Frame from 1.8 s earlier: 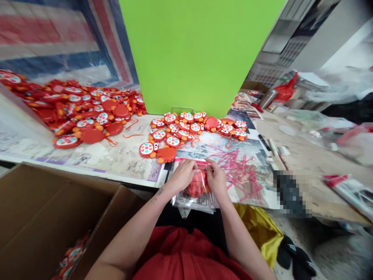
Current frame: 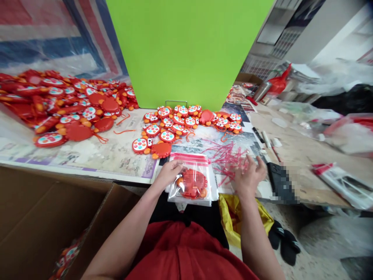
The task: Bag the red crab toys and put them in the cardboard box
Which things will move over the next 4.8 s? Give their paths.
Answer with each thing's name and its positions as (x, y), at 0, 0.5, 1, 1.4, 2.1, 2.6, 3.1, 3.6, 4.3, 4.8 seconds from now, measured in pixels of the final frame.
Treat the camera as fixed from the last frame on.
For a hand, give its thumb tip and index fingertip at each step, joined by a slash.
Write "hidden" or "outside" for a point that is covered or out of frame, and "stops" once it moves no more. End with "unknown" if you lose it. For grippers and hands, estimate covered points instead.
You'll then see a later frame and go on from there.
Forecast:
red crab toy: (192, 184) (193, 182) (192, 182) (186, 180) hidden hidden hidden hidden hidden hidden
red crab toy: (161, 149) (161, 149) (161, 149) (161, 149) (160, 150) (214, 157) (209, 155) (196, 170) (193, 185) (191, 182)
clear plastic bag: hidden hidden hidden hidden (188, 186) (196, 181) (196, 182) (193, 188) (193, 187) (192, 183)
left hand: (185, 166)/(186, 165) (184, 165)/(184, 165) (180, 165)/(177, 169) (177, 163)/(174, 157) (166, 182)/(171, 181) (193, 166)/(192, 165) (194, 170)/(196, 167) (195, 167)/(195, 167) (193, 164)/(193, 166) (183, 165)/(184, 169)
right hand: (240, 167)/(244, 156) (205, 167)/(204, 166) (208, 171)/(205, 172) (212, 172)/(204, 171) (161, 152)/(166, 140) (218, 155)/(218, 148) (216, 148)/(211, 145) (191, 151)/(187, 158) (206, 161)/(201, 153) (205, 159)/(200, 152)

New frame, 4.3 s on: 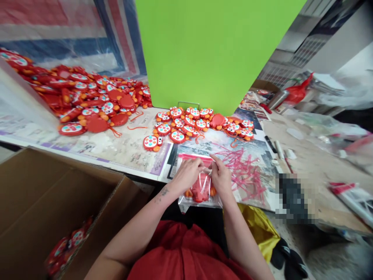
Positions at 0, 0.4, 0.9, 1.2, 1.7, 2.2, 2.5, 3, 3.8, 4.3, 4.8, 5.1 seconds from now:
left hand: (202, 166)/(201, 167) (191, 166)/(192, 169) (190, 166)/(190, 169) (190, 164)/(190, 167) (194, 165)/(198, 162) (194, 168)/(201, 167) (195, 167)/(200, 165) (195, 169)/(201, 168) (191, 166)/(193, 166) (196, 167)/(195, 167) (194, 168)/(198, 165) (190, 170)/(195, 168)
right hand: (214, 164)/(210, 155) (214, 162)/(209, 155) (197, 161)/(198, 171) (197, 162)/(199, 173) (198, 161)/(194, 160) (199, 160)/(193, 155) (213, 162)/(210, 159) (200, 162)/(194, 156) (245, 180)/(245, 180) (254, 173)/(250, 171) (215, 174)/(215, 173) (221, 176)/(219, 172)

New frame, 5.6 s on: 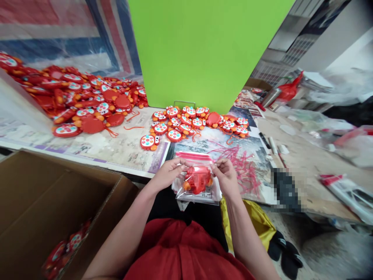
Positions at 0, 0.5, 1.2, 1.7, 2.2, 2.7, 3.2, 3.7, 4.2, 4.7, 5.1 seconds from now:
red crab toy: (149, 142) (149, 142) (162, 141) (206, 161) (220, 158) (212, 153) (211, 150) (204, 149) (200, 161) (200, 165) (196, 178)
right hand: (211, 165)/(216, 164) (198, 163)/(197, 160) (194, 165)/(193, 157) (211, 161)/(210, 155) (228, 155)/(223, 152) (221, 147)/(217, 144) (218, 143)/(215, 139) (208, 143)/(206, 139) (204, 144)/(202, 150) (208, 160)/(206, 153) (209, 158)/(209, 149)

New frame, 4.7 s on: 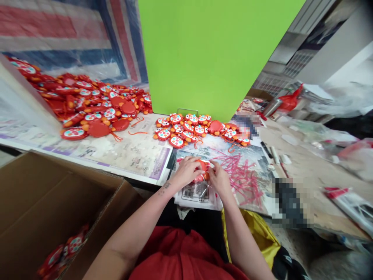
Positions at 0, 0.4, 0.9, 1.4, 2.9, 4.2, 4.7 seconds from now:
red crab toy: (202, 172) (197, 185) (194, 181) (194, 187) (197, 184) (189, 178) outside
clear plastic bag: (199, 187) (197, 187) (194, 183) (194, 188) (197, 184) (189, 179) outside
left hand: (203, 172)/(200, 172) (204, 168)/(201, 169) (190, 162)/(188, 160) (191, 165)/(192, 168) (193, 168)/(193, 169) (180, 160)/(180, 160) (121, 164)/(121, 151)
right hand: (210, 168)/(208, 160) (211, 166)/(211, 156) (213, 163)/(212, 155) (197, 162)/(191, 158) (229, 159)/(231, 153) (214, 169)/(206, 169) (176, 148)/(174, 138)

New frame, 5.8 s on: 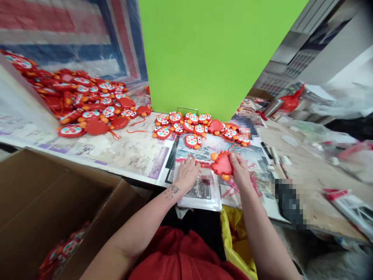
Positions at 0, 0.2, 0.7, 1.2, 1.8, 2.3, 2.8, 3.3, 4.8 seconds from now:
red crab toy: (223, 165) (221, 163) (224, 165) (214, 168) (202, 172) (202, 169) (196, 182) (196, 185) (199, 183)
left hand: (199, 170)/(197, 168) (199, 171)/(197, 169) (200, 170)/(199, 169) (200, 173)/(204, 171) (202, 169)/(201, 169) (202, 169)/(200, 169) (191, 159)/(187, 150) (193, 164)/(197, 164) (195, 167)/(195, 166)

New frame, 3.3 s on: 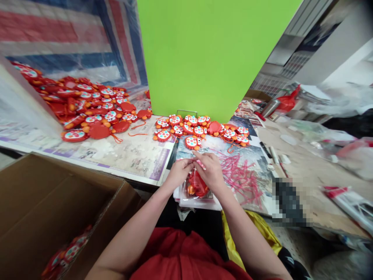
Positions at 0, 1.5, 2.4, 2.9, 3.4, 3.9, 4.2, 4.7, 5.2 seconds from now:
red crab toy: (197, 184) (199, 182) (148, 159) (29, 245) hidden hidden hidden hidden hidden
clear plastic bag: (196, 187) (199, 182) (150, 159) (29, 245) hidden hidden hidden hidden hidden
red crab toy: (192, 142) (192, 142) (192, 142) (192, 146) (225, 154) (227, 159) (219, 168) (204, 162) (203, 170)
left hand: (193, 165)/(198, 165) (195, 167)/(195, 167) (137, 154)/(140, 149) (178, 171)/(184, 170) (198, 172)/(196, 170) (199, 171)/(198, 170) (200, 173)/(202, 164) (201, 172)/(201, 171) (201, 169)/(201, 170)
right hand: (197, 162)/(192, 152) (212, 169)/(209, 166) (203, 155)/(198, 153) (190, 152)/(190, 143) (224, 155)/(225, 149) (228, 160)/(228, 152) (223, 169)/(223, 160) (205, 160)/(204, 157) (211, 164)/(208, 162)

